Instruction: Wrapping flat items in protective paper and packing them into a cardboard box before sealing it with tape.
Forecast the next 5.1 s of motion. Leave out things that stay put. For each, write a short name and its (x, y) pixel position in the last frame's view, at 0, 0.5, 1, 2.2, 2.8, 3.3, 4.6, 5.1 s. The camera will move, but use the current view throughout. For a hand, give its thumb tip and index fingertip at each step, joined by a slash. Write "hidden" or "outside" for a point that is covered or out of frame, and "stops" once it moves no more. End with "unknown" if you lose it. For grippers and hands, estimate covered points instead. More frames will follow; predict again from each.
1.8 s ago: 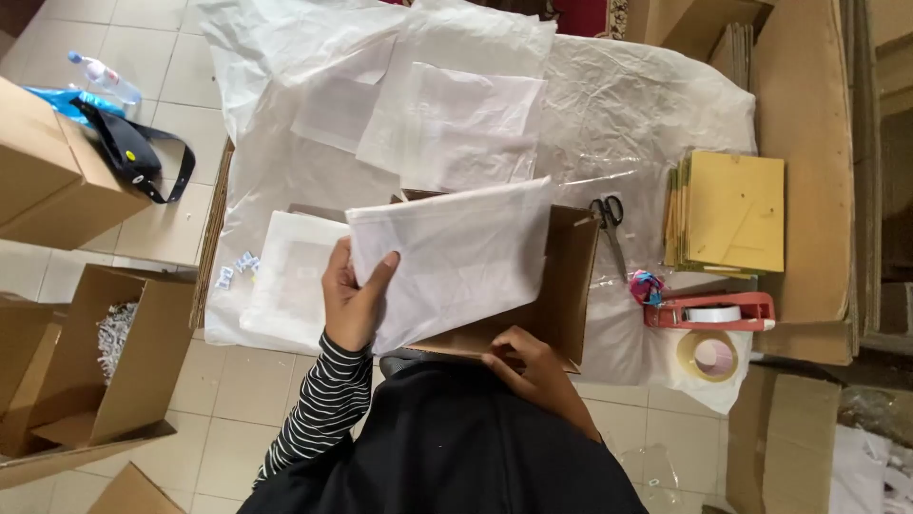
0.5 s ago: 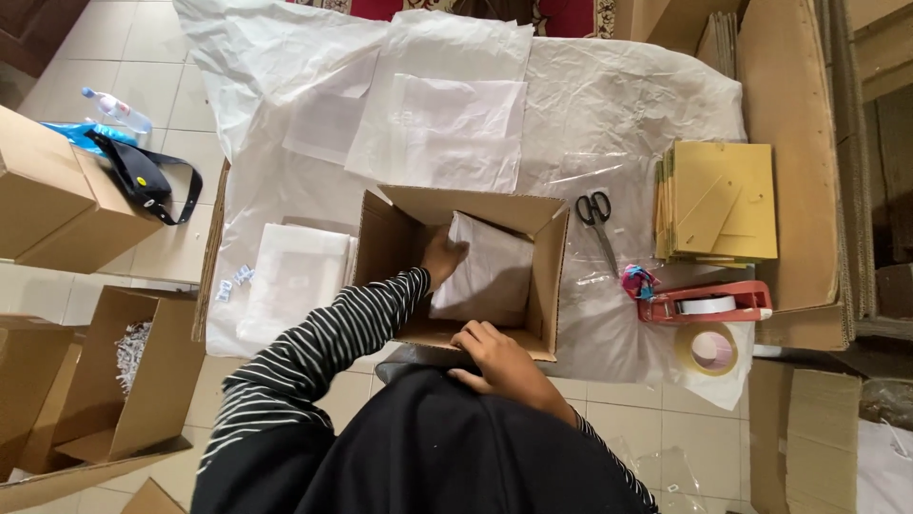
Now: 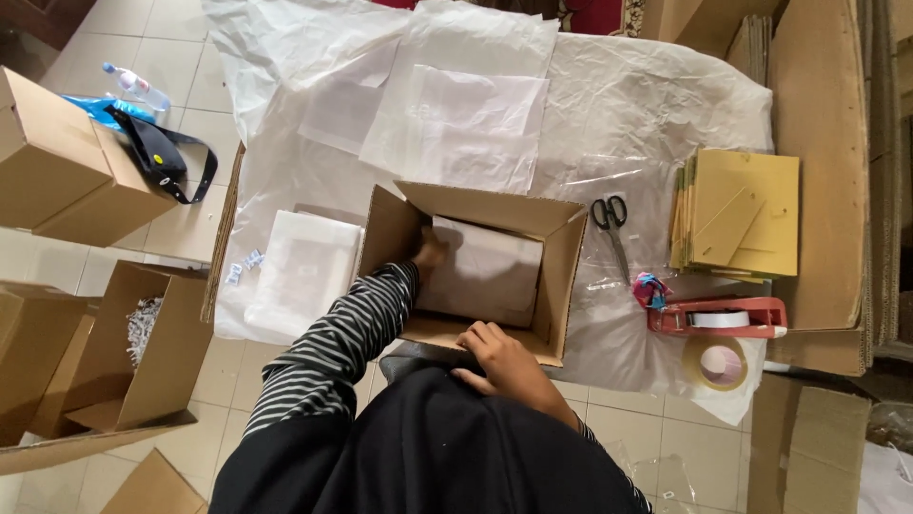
white paper-wrapped flat package: (305, 271) (305, 271) (305, 271) (307, 276) (303, 275) (302, 276) (299, 273) (253, 258)
left hand: (460, 238)/(442, 226) (475, 231)/(463, 235) (339, 224)/(355, 195) (296, 318)/(297, 331) (287, 321)/(288, 330) (286, 314)/(271, 324) (276, 309)/(267, 313) (218, 303)/(199, 319)
right hand: (460, 374)/(462, 347) (465, 367)/(463, 339) (466, 364)/(466, 337) (450, 352)/(458, 335) stops

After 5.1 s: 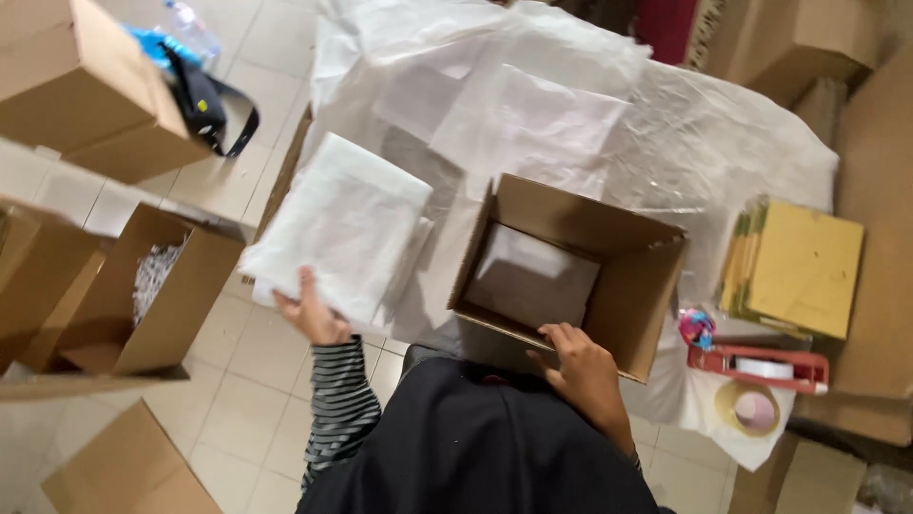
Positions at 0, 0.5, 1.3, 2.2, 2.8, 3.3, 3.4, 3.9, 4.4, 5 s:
white paper-wrapped flat package: (340, 228) (440, 223) (541, 278) (565, 293) (552, 290) (522, 278) (517, 278) (516, 281) (540, 287) (540, 287)
left hand: (304, 268)/(274, 280) (354, 253)/(327, 221) (510, 282)/(499, 264) (550, 268)/(539, 259) (542, 263)/(531, 255) (509, 236)/(503, 231) (506, 236)/(496, 230) (508, 252)/(477, 225) (570, 351)/(596, 302) (375, 289)/(382, 299)
right hand: (528, 355)/(540, 334) (526, 365)/(538, 343) (519, 379)/(532, 349) (514, 386)/(527, 358) (518, 388)/(529, 354) (516, 378)/(528, 349) (513, 376)/(525, 347) (515, 378)/(525, 346) (532, 374)/(537, 343) (536, 357)/(546, 338)

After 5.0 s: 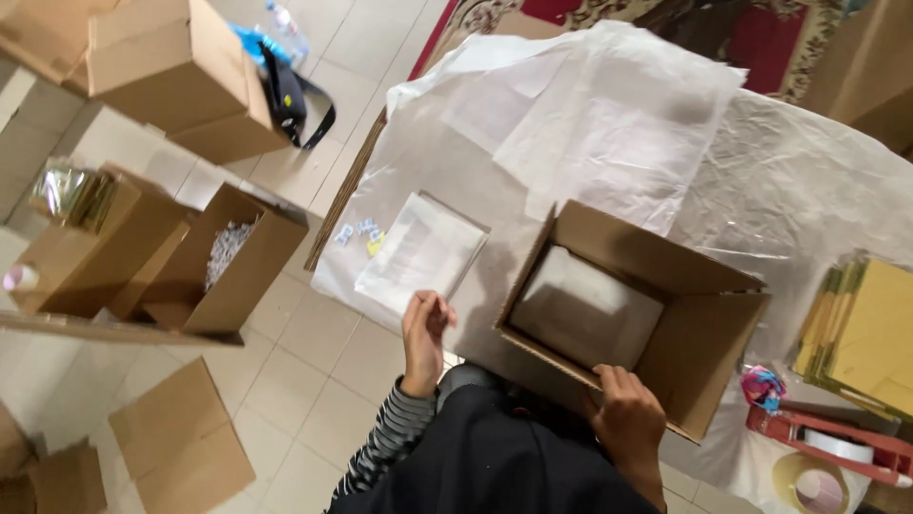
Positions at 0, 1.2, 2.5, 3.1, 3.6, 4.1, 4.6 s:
white paper-wrapped flat package: (422, 256) (420, 259) (418, 257) (394, 228) (514, 254) (616, 327) (610, 336)
left hand: (431, 295)/(436, 306) (400, 300)/(399, 305) (393, 288)/(385, 295) (383, 260)/(359, 266) (471, 272)/(443, 253) (589, 325)/(589, 297) (594, 334)/(593, 301)
right hand: (582, 389)/(595, 371) (570, 375)/(593, 373) (570, 374)/(591, 370) (571, 388)/(594, 375) (565, 401)/(585, 386) (564, 402)/(567, 393) (570, 408)/(586, 403)

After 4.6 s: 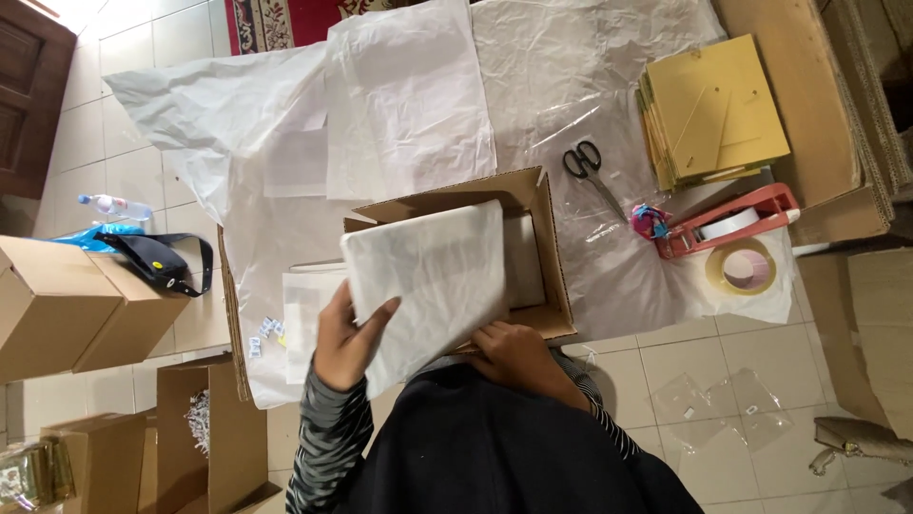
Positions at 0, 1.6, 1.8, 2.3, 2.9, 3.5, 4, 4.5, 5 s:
white paper-wrapped flat package: (427, 288) (478, 264) stops
white paper-wrapped flat package: (307, 311) (307, 311) (307, 311) (307, 311) (307, 311) (299, 333) (295, 334) (284, 338) (285, 337)
left hand: (394, 302)/(381, 276) (403, 254)/(434, 256) (433, 234)/(429, 244) (460, 275)/(463, 253) (317, 383)/(316, 385) (341, 365)/(341, 370) (335, 364)/(341, 371) (325, 362)/(325, 372) (324, 364)/(311, 374)
right hand: (467, 360)/(479, 346) (468, 361)/(467, 347) (467, 364)/(463, 347) (477, 359)/(469, 335) (466, 359)/(463, 337) stops

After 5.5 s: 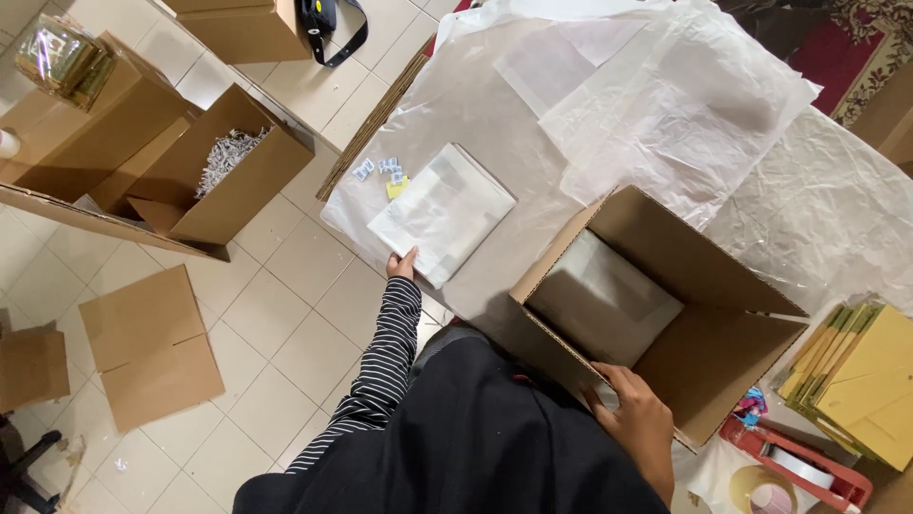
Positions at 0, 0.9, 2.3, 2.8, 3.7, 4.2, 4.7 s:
white paper-wrapped flat package: (442, 214) (403, 214) (663, 312) (668, 314) (660, 322) (640, 311) (609, 299)
left hand: (416, 247)/(410, 245) (373, 248)/(361, 245) (604, 290)/(604, 265) (615, 289)/(620, 263) (632, 303)/(627, 285) (623, 295)/(613, 278) (588, 278)/(578, 257)
right hand: (584, 387)/(593, 367) (584, 388)/(595, 367) (567, 399)/(586, 379) (580, 388)/(595, 375) (579, 383)/(596, 378) stops

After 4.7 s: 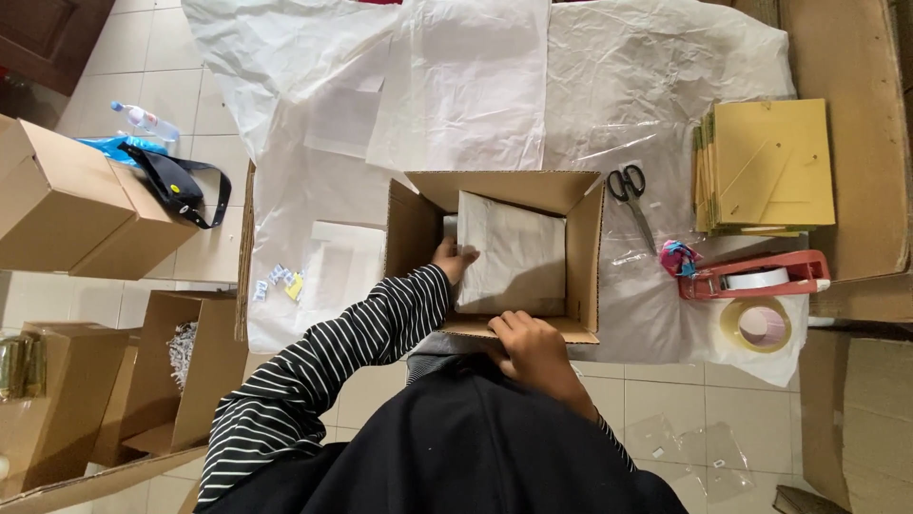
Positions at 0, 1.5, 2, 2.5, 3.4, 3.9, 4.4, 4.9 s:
white paper-wrapped flat package: (341, 273) (341, 273) (341, 273) (326, 288) (295, 271) (229, 234) (422, 256) (473, 271)
left hand: (477, 254)/(463, 243) (324, 327)/(333, 329) (345, 319)/(342, 337) (345, 319)/(348, 334) (322, 295)/(317, 299) (235, 303)/(209, 289) (371, 290)/(358, 282) (410, 292)/(399, 280)

